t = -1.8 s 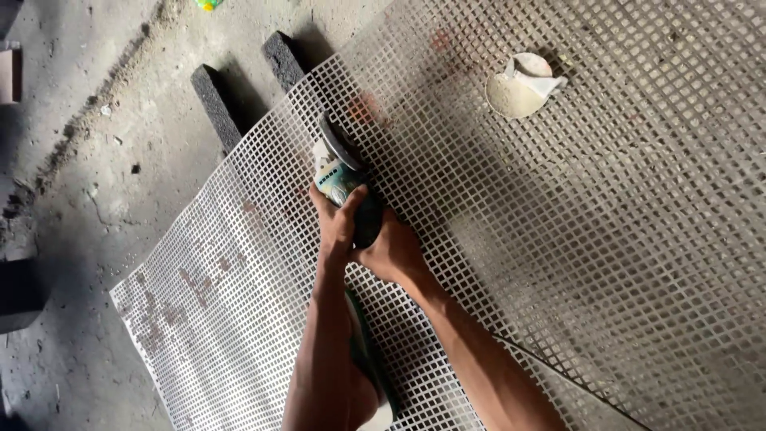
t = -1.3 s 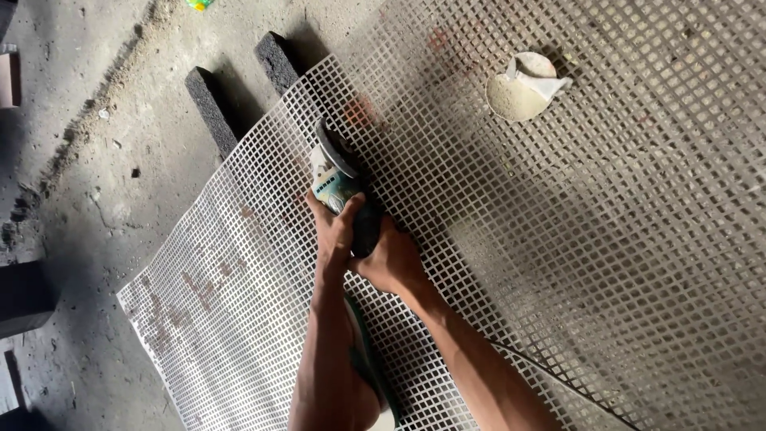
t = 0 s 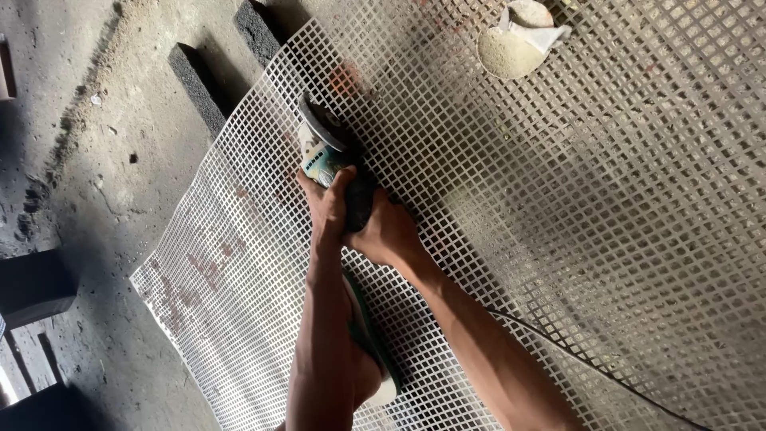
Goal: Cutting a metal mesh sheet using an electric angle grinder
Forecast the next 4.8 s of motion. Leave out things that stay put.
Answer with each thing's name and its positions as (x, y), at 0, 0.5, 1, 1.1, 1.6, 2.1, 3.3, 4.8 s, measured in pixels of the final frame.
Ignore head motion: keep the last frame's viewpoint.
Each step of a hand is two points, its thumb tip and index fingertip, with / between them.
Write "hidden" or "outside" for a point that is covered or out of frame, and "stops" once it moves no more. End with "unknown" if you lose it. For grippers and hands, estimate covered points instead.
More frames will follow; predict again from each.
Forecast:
teal corded angle grinder: (329, 162) (329, 161) (330, 161) (330, 160) (331, 161) (331, 161) (336, 167) (342, 175)
right hand: (339, 233)/(366, 195) (342, 235)/(369, 199) (336, 233)/(368, 198) (335, 233)/(368, 200) (338, 233)/(370, 196) (345, 238)/(371, 197) (349, 241)/(373, 202) (349, 248)/(380, 213)

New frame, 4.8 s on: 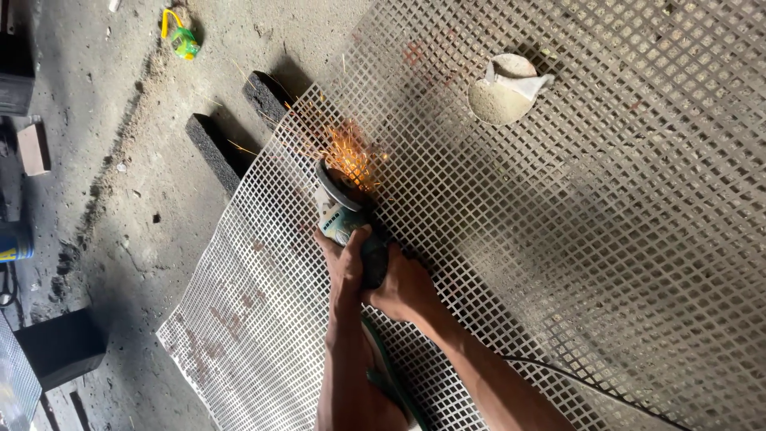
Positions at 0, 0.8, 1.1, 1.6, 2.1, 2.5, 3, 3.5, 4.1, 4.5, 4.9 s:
teal corded angle grinder: (348, 220) (351, 221) (351, 221) (353, 225) (354, 228) (355, 228) (356, 228) (357, 231) (359, 233) stops
left hand: (371, 222)/(332, 219) (376, 225)/(337, 220) (376, 227)/(336, 221) (379, 227)/(338, 224) (378, 231)/(337, 225) (378, 233)/(338, 226) (385, 233)/(342, 226) (384, 236)/(342, 229) (389, 243)/(346, 234) stops
right hand: (359, 292)/(388, 254) (368, 293)/(389, 251) (371, 293)/(394, 253) (369, 293)/(395, 252) (372, 298)/(393, 265) (369, 296)/(396, 261) (365, 302)/(397, 261) (369, 304)/(400, 264) (375, 302)/(403, 261) (373, 303)/(404, 263) (365, 308)/(402, 265)

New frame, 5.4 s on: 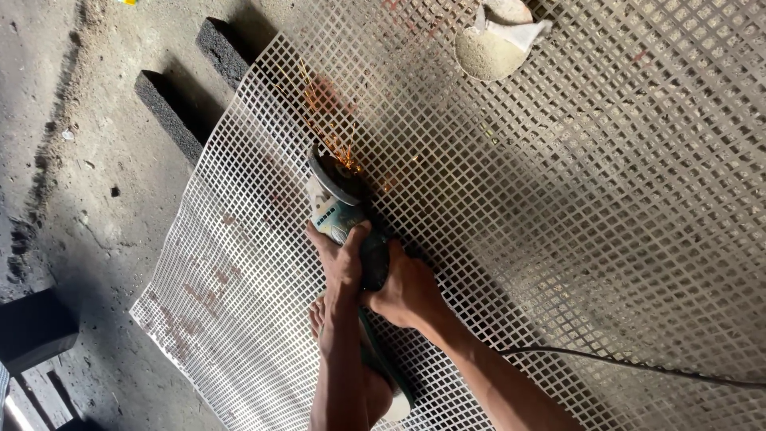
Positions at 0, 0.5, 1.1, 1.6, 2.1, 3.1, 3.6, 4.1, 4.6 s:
teal corded angle grinder: (342, 215) (343, 217) (345, 220) (346, 222) (348, 223) (353, 226) (354, 229) stops
left hand: (375, 221)/(325, 215) (375, 221)/(325, 214) (378, 223)/(328, 216) (379, 227)/(328, 219) (379, 228)/(329, 222) (382, 227)/(331, 221) (386, 231)/(336, 223) stops
right hand: (352, 290)/(390, 243) (354, 294)/(390, 247) (360, 294)/(391, 248) (362, 297)/(392, 251) (363, 302)/(395, 253) (367, 304)/(396, 259) (373, 310)/(399, 264) (382, 307)/(402, 260) (384, 313)/(398, 270)

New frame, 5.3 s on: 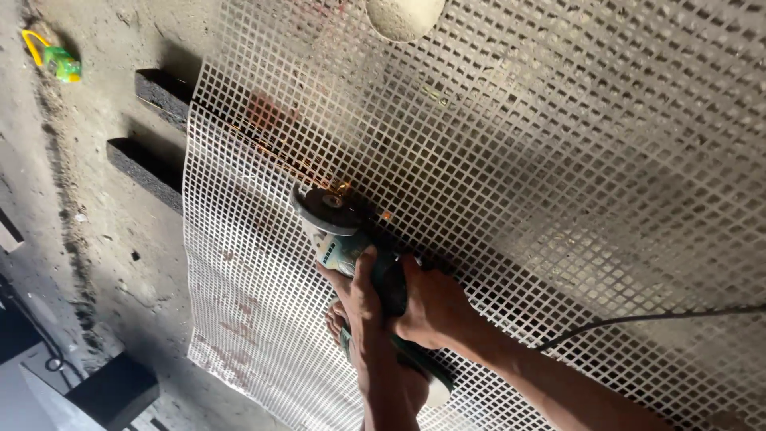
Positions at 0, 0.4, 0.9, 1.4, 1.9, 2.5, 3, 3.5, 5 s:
teal corded angle grinder: (347, 243) (349, 243) (350, 242) (354, 246) (356, 246) (361, 248) (362, 249) (367, 250) (372, 250)
left hand: (380, 237)/(317, 246) (384, 237)/(320, 248) (372, 249)/(334, 240) (374, 253)/(340, 245) (376, 254)/(341, 247) (383, 255)/(337, 255) (383, 257)/(346, 251) (386, 257)/(344, 255) (403, 258)/(348, 257)
right hand: (397, 322)/(406, 270) (396, 322)/(407, 274) (394, 317)/(409, 268) (396, 319)/(413, 263) (396, 320)/(414, 267) (407, 317)/(422, 263) (411, 316)/(419, 265) (448, 294)/(455, 290) (408, 323)/(426, 268)

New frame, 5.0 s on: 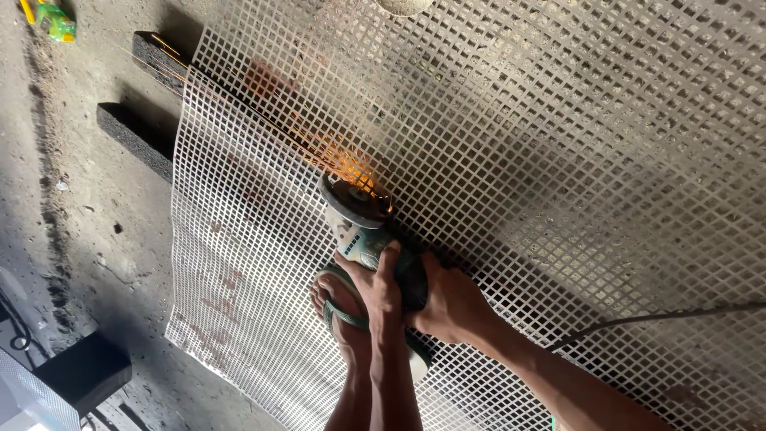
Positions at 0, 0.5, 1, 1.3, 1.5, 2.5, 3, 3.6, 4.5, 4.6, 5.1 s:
teal corded angle grinder: (370, 238) (372, 241) (376, 245) (376, 246) (377, 249) (380, 249) (386, 247) (390, 246) (394, 251) stops
left hand: (402, 247)/(344, 244) (404, 255)/(357, 242) (408, 253)/(343, 248) (408, 254)/(346, 248) (408, 253)/(344, 246) (380, 264)/(360, 258) (367, 269)/(353, 271) (384, 276)/(339, 263) (408, 265)/(362, 252) (399, 270)/(356, 259) (422, 262)/(363, 254)
right hand: (404, 313)/(424, 258) (432, 305)/(433, 269) (414, 312)/(429, 259) (424, 314)/(432, 259) (452, 298)/(458, 293) (436, 312)/(442, 291) (435, 312)/(436, 276) (419, 320)/(444, 269) (433, 323)/(442, 279) (437, 318)/(444, 283) (421, 328)/(446, 274)

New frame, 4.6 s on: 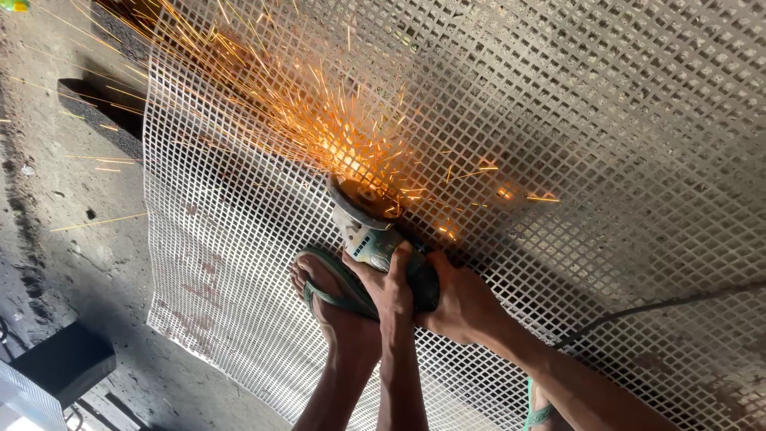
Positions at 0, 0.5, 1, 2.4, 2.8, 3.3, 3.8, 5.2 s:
teal corded angle grinder: (379, 239) (381, 240) (385, 239) (388, 244) (391, 244) (392, 243) (397, 244) (405, 243)
left hand: (384, 262)/(340, 252) (407, 252)/(346, 245) (393, 258)/(347, 249) (412, 248)/(349, 243) (373, 255)/(338, 256) (368, 260)/(327, 249) (367, 260)/(328, 247) (441, 245)/(377, 239)
right hand: (423, 307)/(430, 271) (408, 317)/(432, 261) (414, 315)/(439, 260) (420, 315)/(439, 260) (421, 315)/(442, 259) (424, 315)/(444, 262) (429, 316)/(446, 262) (436, 318)/(452, 269)

